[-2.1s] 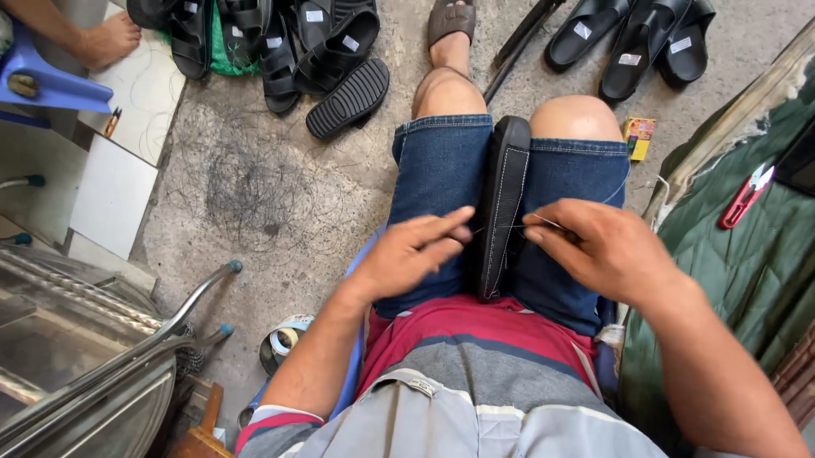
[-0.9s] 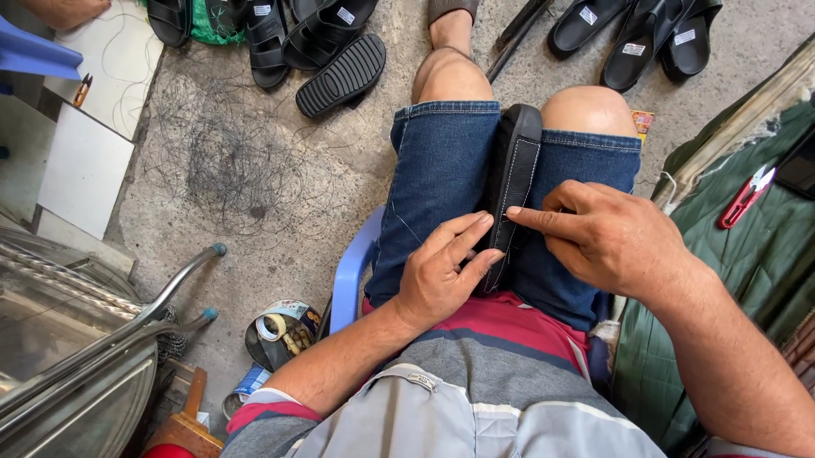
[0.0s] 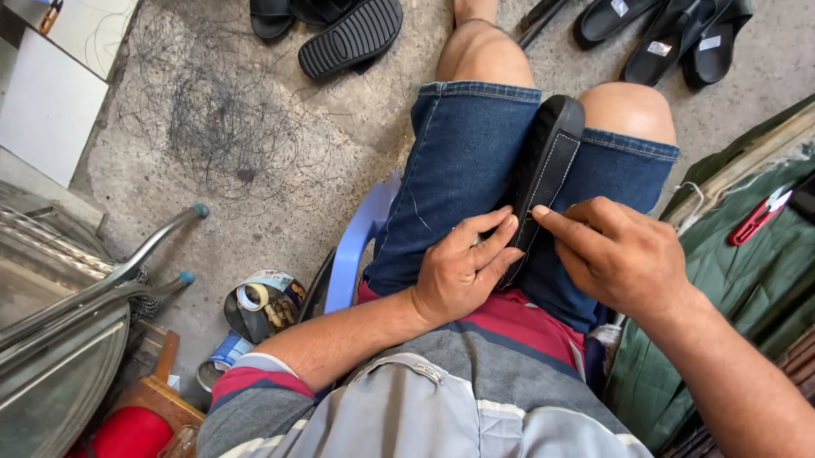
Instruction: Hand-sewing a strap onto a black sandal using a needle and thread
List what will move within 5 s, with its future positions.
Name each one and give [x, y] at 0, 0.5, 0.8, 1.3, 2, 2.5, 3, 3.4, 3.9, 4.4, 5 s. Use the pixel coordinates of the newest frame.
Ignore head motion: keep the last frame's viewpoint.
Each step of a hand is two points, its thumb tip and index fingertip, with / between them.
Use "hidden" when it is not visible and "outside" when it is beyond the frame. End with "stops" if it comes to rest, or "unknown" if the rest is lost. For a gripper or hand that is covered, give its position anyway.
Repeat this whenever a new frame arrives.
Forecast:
black sandal with white stitching: [542, 182] [547, 182] [540, 193] [546, 195] [550, 205] [550, 207] [559, 201] [560, 203] [550, 205] stops
stitching awl needle: hidden [533, 209] [540, 207] [538, 209] [560, 228] [589, 243] [620, 258] [591, 253] [562, 230] [580, 228] [603, 217]
white sewing thread: [418, 211] [418, 211] [512, 224] [517, 219] [565, 228] [602, 236] [600, 232] [553, 231] [548, 242] [557, 235] [564, 216]
left hand: [515, 252]/[514, 221] [532, 261]/[528, 223] [486, 240]/[490, 228] [500, 211]/[502, 193] [501, 229]/[570, 183] [543, 247]/[567, 199] [571, 238]/[576, 227] [549, 234]/[555, 227] [540, 259]/[545, 250] [506, 241]/[514, 214] [512, 279]/[531, 235]
right hand: [561, 225]/[540, 207] [558, 222]/[554, 209] [563, 231]/[554, 204] [557, 230]/[553, 199] [591, 256]/[563, 202] [656, 248]/[630, 189] [610, 280]/[614, 201] [560, 249]/[562, 259] [558, 249]/[560, 247] [604, 231]/[600, 196] [585, 216]/[568, 198]

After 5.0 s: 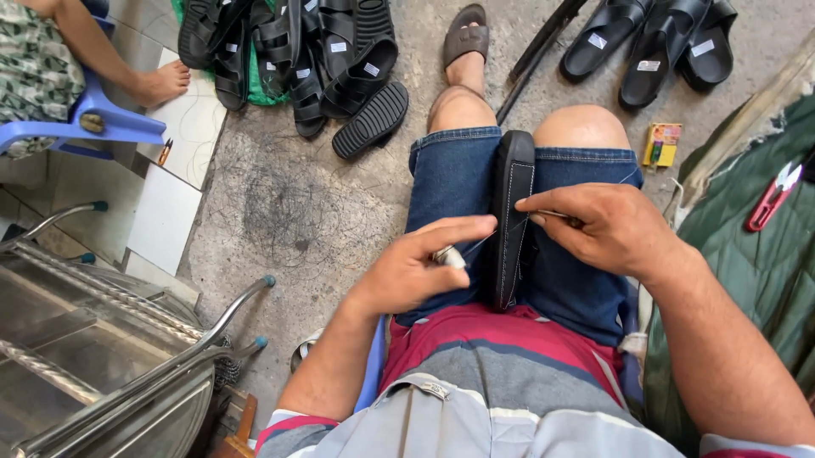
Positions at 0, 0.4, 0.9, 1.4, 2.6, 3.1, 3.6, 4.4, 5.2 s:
black sandal with white stitching: [511, 219] [511, 219] [511, 219] [507, 211] [508, 197] [504, 208] stops
stitching awl needle: [555, 216] [554, 228] [533, 229] [514, 225] [492, 218] [494, 218] [501, 220] hidden [557, 224]
white sewing thread: [522, 221] [529, 230] [488, 229] [411, 237] [411, 237] [469, 238] [485, 228] [550, 236] [520, 226]
left hand: [467, 277]/[479, 238] [472, 246]/[494, 218] [409, 210]/[415, 201] [500, 258]/[488, 230] [510, 261]/[494, 230] [439, 254]/[446, 252] [486, 235]/[479, 207] [481, 234]/[519, 193] [504, 224]/[510, 215]
right hand: [540, 219]/[521, 206] [549, 229]/[520, 220] [576, 252]/[539, 223] [551, 232]/[516, 216] [523, 220]/[515, 213] [519, 229]/[502, 207] [526, 229]/[506, 203] [608, 243]/[567, 186] [534, 231]/[528, 208]

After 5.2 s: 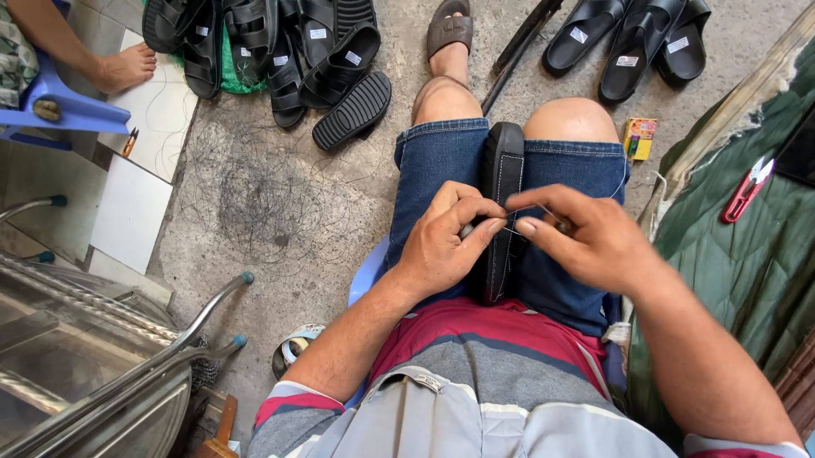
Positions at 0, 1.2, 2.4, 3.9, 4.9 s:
stitching awl needle: [548, 220] [537, 214] [558, 229] hidden [484, 206]
white sewing thread: [512, 223] [512, 233] [482, 218] [402, 238] [461, 213]
left hand: [496, 220]/[502, 211] [457, 243]/[465, 228] [399, 207]/[413, 191] [487, 249]/[479, 218] [435, 237]/[444, 239]
right hand: [526, 228]/[519, 205] [535, 218]/[528, 205] [562, 253]/[545, 205] [524, 229]/[499, 205] [510, 219]/[487, 189]

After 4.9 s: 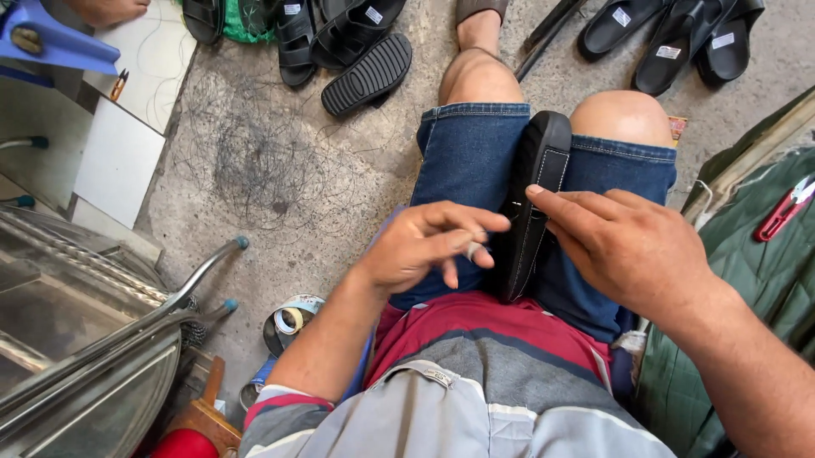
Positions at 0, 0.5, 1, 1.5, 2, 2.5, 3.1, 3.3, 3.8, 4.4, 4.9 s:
stitching awl needle: [526, 207] [543, 219] [653, 215] [596, 219] [547, 223] hidden hidden hidden [583, 225] [547, 210] hidden
white sewing thread: [499, 212] [516, 213] [591, 222] [574, 216] [545, 215] [566, 230] [552, 208] [528, 209] [539, 216] [430, 221] [430, 221]
left hand: [471, 237]/[480, 239] [506, 230]/[519, 181] [511, 225]/[561, 192] [557, 227]/[560, 215] [531, 256]/[544, 238] [525, 253]/[534, 224] [495, 272]/[517, 285] [503, 254]/[519, 218] [495, 227]/[513, 193] [534, 258]/[524, 197] [528, 248]/[521, 215]
right hand: [552, 224]/[532, 189] [556, 229]/[541, 185] [654, 243]/[623, 173] [587, 234]/[596, 151] [567, 232]/[571, 212] [716, 157]/[744, 142] [569, 200]/[570, 187] [564, 199]/[565, 185] [573, 232]/[570, 207] [586, 222]/[551, 201] [583, 223]/[547, 201]

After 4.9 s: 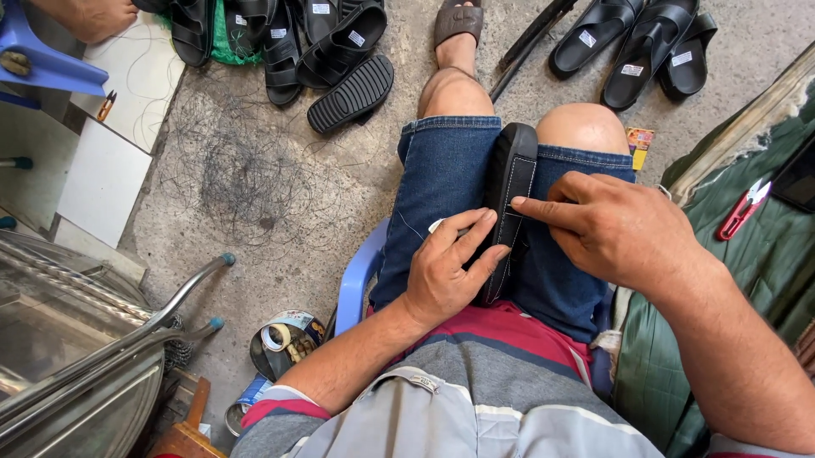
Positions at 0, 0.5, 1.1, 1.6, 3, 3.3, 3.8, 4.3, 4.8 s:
stitching awl needle: hidden hidden [497, 201] [502, 202] hidden [554, 209] [528, 213] [541, 209] [555, 205]
white sewing thread: [410, 225] [410, 225] [483, 215] [482, 214] [554, 233] [528, 216] [518, 215] [524, 228] [521, 224]
left hand: [501, 247]/[493, 215] [496, 247]/[490, 217] [462, 240]/[466, 226] [448, 226]/[456, 225] [521, 230]/[526, 186] [510, 210]/[517, 201] [499, 242]/[506, 231] [499, 240]/[503, 230] [455, 228]/[463, 218]
right hand: [551, 221]/[516, 201] [532, 219]/[510, 199] [520, 215]/[517, 199] [527, 217]/[508, 186] [600, 230]/[566, 178] [542, 232]/[544, 173] [530, 224]/[538, 213] [611, 230]/[599, 239] [549, 211]/[548, 199]

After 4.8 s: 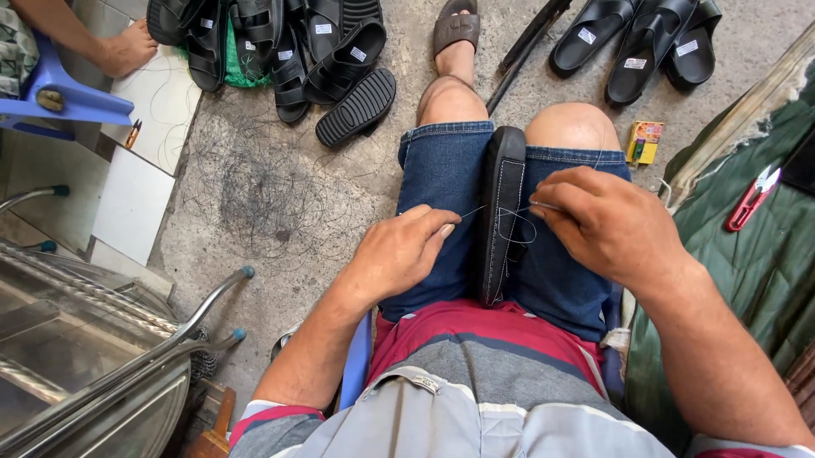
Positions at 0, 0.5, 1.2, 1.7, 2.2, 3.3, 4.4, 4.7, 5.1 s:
black sandal with white stitching: [500, 214] [500, 214] [497, 218] [494, 234] [502, 207] [500, 203] stops
stitching awl needle: [544, 205] [557, 201] [538, 246] [537, 275] hidden [506, 208] hidden hidden hidden
white sewing thread: [513, 225] [499, 199] [500, 223] [498, 265] [510, 232] [400, 219] stops
left hand: [448, 232]/[456, 222] [481, 245]/[480, 196] [496, 253]/[473, 196] [495, 281]/[476, 236] [502, 269]/[487, 219] [495, 235]/[481, 205] [492, 237]/[488, 213] [495, 238]/[491, 214] [489, 240]/[483, 215]
right hand: [538, 211]/[537, 199] [521, 201]/[518, 189] [513, 236]/[510, 230] [514, 269]/[507, 263] [549, 259]/[542, 258] [543, 221]/[508, 201] [541, 227]/[510, 200] [534, 228]/[510, 199] [538, 211]/[507, 203]

